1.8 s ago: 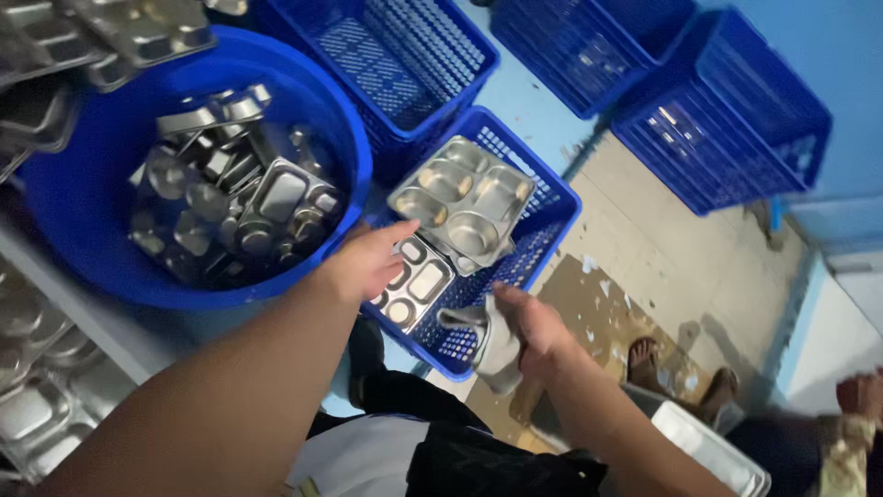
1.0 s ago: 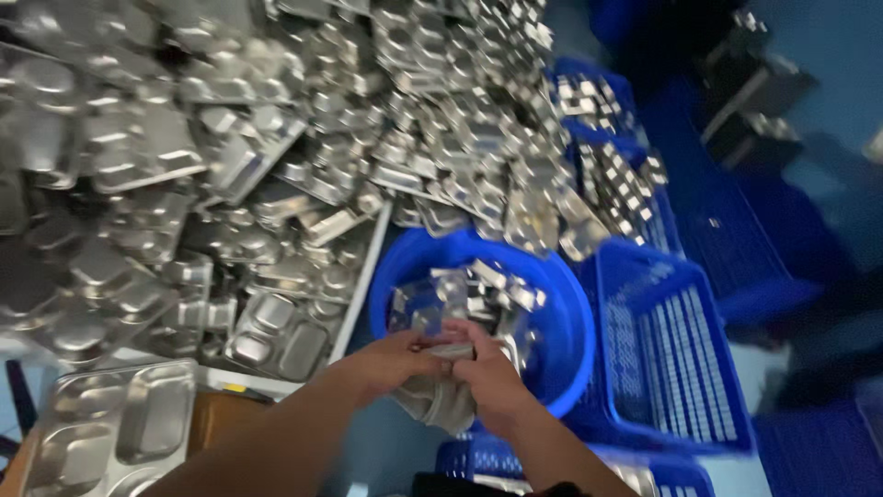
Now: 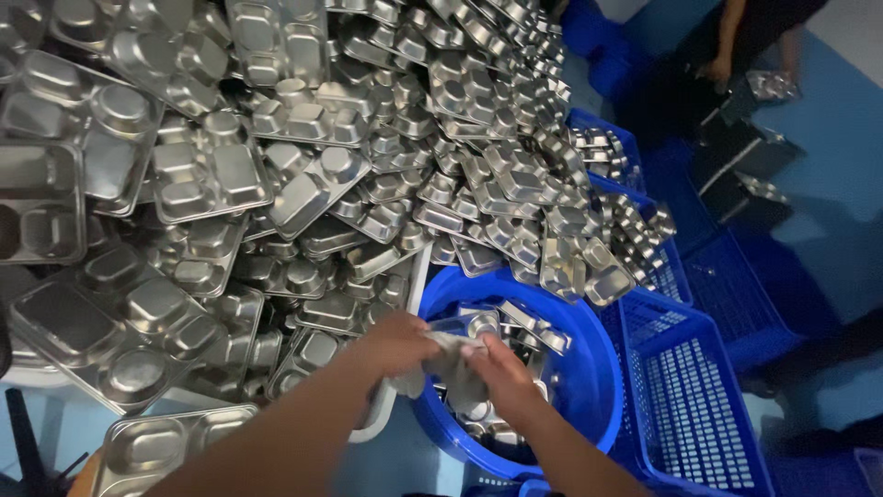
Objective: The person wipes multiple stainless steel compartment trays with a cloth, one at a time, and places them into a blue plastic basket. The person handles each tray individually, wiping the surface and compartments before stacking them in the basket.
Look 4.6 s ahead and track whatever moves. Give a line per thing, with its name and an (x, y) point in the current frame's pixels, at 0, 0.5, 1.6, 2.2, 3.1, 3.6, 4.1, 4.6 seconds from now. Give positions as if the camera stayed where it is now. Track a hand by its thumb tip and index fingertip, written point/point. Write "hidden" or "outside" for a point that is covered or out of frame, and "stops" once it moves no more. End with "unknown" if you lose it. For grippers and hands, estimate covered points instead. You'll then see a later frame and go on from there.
gray cloth: (444, 364) (416, 350) (443, 335) (423, 303) (319, 197) (329, 208) (376, 248) (420, 278)
steel compartment tray: (312, 115) (312, 115) (312, 115) (312, 115) (312, 115) (312, 115) (312, 115) (328, 209)
steel compartment tray: (317, 191) (317, 191) (317, 191) (317, 191) (292, 201) (294, 199) (329, 219) (386, 252)
left hand: (431, 357)/(427, 347) (344, 347)/(342, 334) (437, 396)/(434, 375) (336, 332)/(337, 334) (300, 289)/(291, 300) (313, 293)/(304, 306) (314, 301)/(307, 309) (360, 233)/(321, 237)
right hand: (473, 357)/(477, 341) (478, 361)/(481, 349) (463, 319)/(446, 320) (409, 256)/(410, 279) (329, 166)/(322, 170) (325, 176)/(316, 187) (369, 217)/(361, 232) (407, 247)/(401, 257)

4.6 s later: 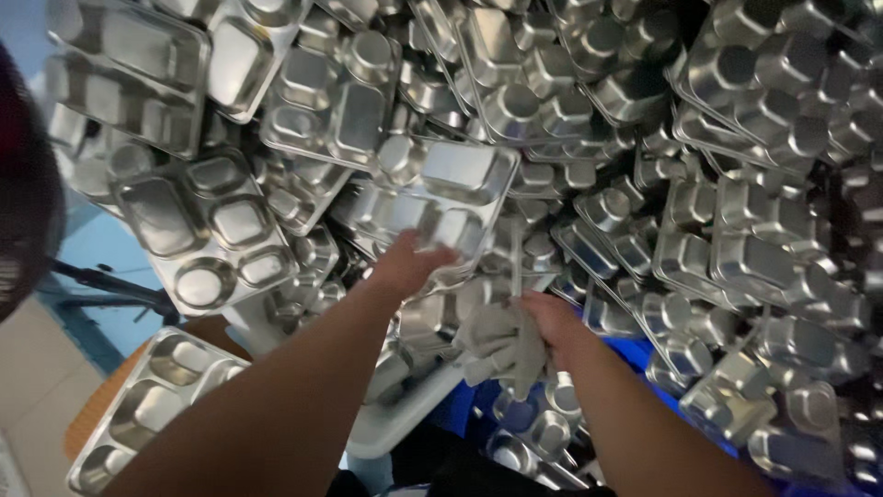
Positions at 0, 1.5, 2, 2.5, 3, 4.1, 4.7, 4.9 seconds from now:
gray cloth: (502, 345) (560, 284) (571, 343) (588, 432) outside outside outside outside
steel compartment tray: (435, 202) (340, 125) (229, 219) (351, 285) (409, 414) outside outside outside
steel compartment tray: (462, 306) (562, 191) (274, 260) (307, 321) (370, 460) outside outside hidden
left hand: (455, 253)/(419, 226) (207, 161)/(271, 149) (160, 196)/(248, 184) (131, 190)/(216, 210) (306, 356)/(332, 354) outside outside outside
right hand: (511, 295)/(498, 300) (614, 239)/(601, 235) (539, 324)/(514, 294) (630, 353)/(669, 311) outside outside outside outside

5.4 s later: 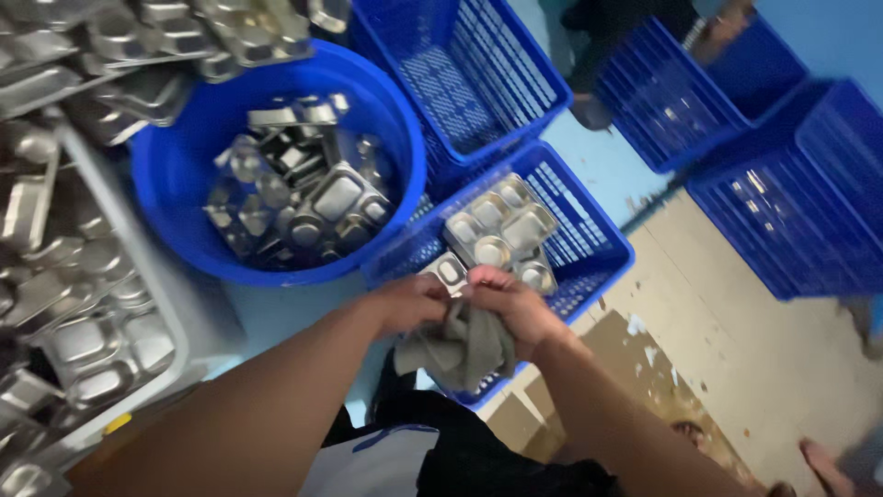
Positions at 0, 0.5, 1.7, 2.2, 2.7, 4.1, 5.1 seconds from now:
gray cloth: (458, 348) (278, 322) (299, 300) (329, 274) (277, 321) hidden hidden
left hand: (447, 318)/(452, 306) (256, 318)/(258, 323) (274, 295)/(278, 264) (315, 264)/(312, 262) (188, 369)/(195, 364) (439, 289)/(422, 258) (574, 291)/(549, 256)
right hand: (469, 291)/(471, 287) (332, 259)/(345, 257) (354, 280)/(365, 275) (354, 253)/(335, 262) (337, 266)/(330, 273) (592, 392)/(597, 387) (735, 389)/(719, 384)

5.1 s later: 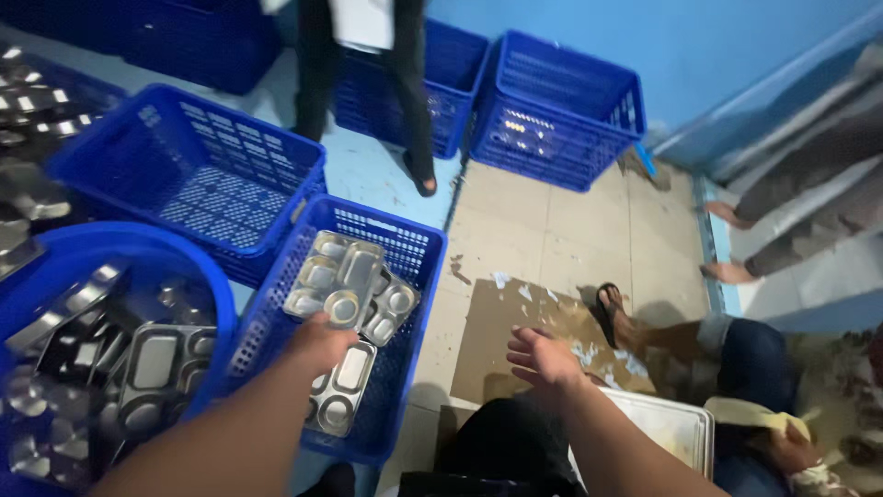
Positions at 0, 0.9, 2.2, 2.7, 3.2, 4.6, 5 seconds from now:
pale yellow cloth: hidden hidden outside outside outside (438, 360) outside
left hand: (355, 338)/(328, 319) (441, 191)/(419, 197) outside outside outside (515, 413)/(493, 421) outside
right hand: (518, 333)/(514, 333) (540, 132)/(530, 143) outside outside outside (334, 337)/(348, 355) outside

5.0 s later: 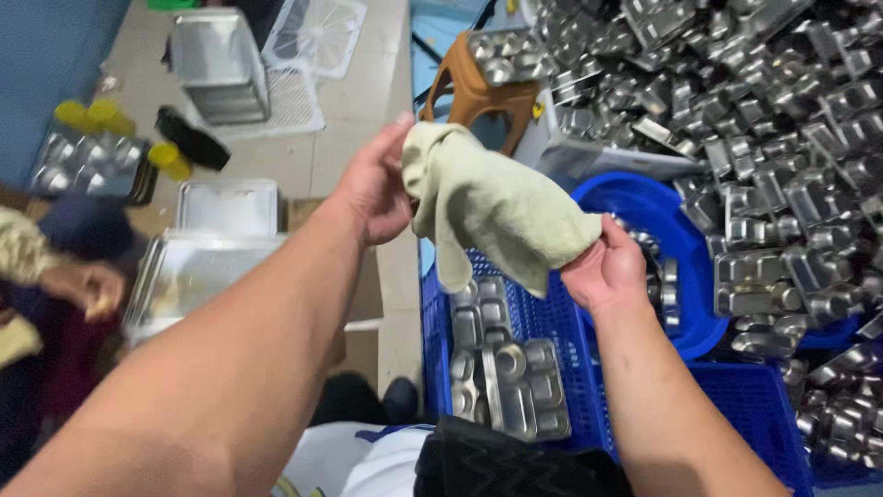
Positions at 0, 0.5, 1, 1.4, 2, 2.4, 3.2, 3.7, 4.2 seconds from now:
pale yellow cloth: (494, 207) (496, 159) (508, 113) (524, 148) (590, 136) (614, 119) (642, 139) (641, 317) (754, 370)
white cloth: outside outside outside outside outside outside outside outside (800, 326)
left hand: (401, 133)/(437, 147) (428, 101)/(423, 112) (458, 47)/(468, 47) (504, 73)/(496, 67) (602, 83)/(599, 91) (656, 95)/(642, 111) (637, 144)/(635, 156) (745, 262)/(773, 261) (845, 311)/(845, 323)
right hand: (604, 216)/(573, 206) (595, 149)/(586, 151) (575, 122)/(591, 117) (586, 161)/(605, 163) (626, 150)/(619, 161) (639, 107)/(642, 111) (669, 135)/(652, 121) (667, 320)/(670, 326) (802, 367)/(809, 366)

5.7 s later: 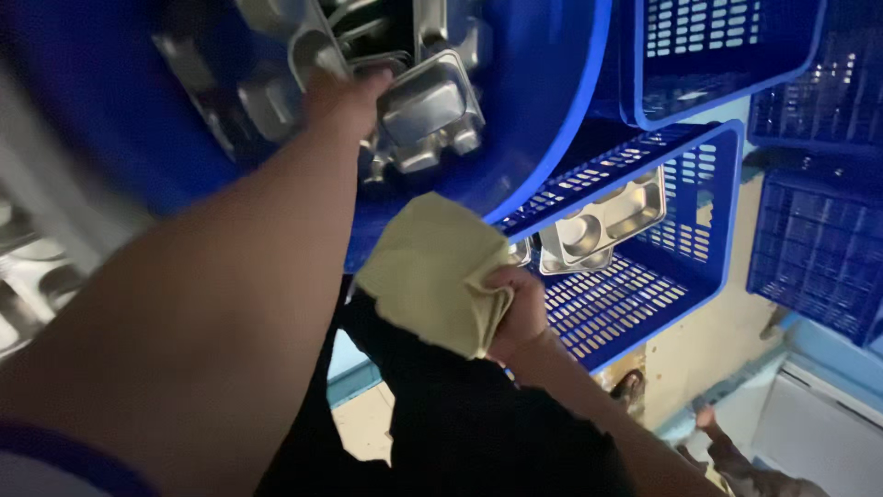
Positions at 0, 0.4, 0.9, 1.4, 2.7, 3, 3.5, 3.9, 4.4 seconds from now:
pale yellow cloth: (435, 273) (445, 258) (322, 128) hidden hidden hidden hidden hidden hidden
steel compartment tray: (262, 83) (257, 43) (236, 42) hidden hidden hidden hidden hidden hidden
left hand: (373, 69)/(333, 78) (307, 125)/(297, 119) (138, 203)/(102, 92) unknown
right hand: (493, 278)/(453, 258) (494, 260)/(459, 254) (379, 21)/(284, 65) unknown

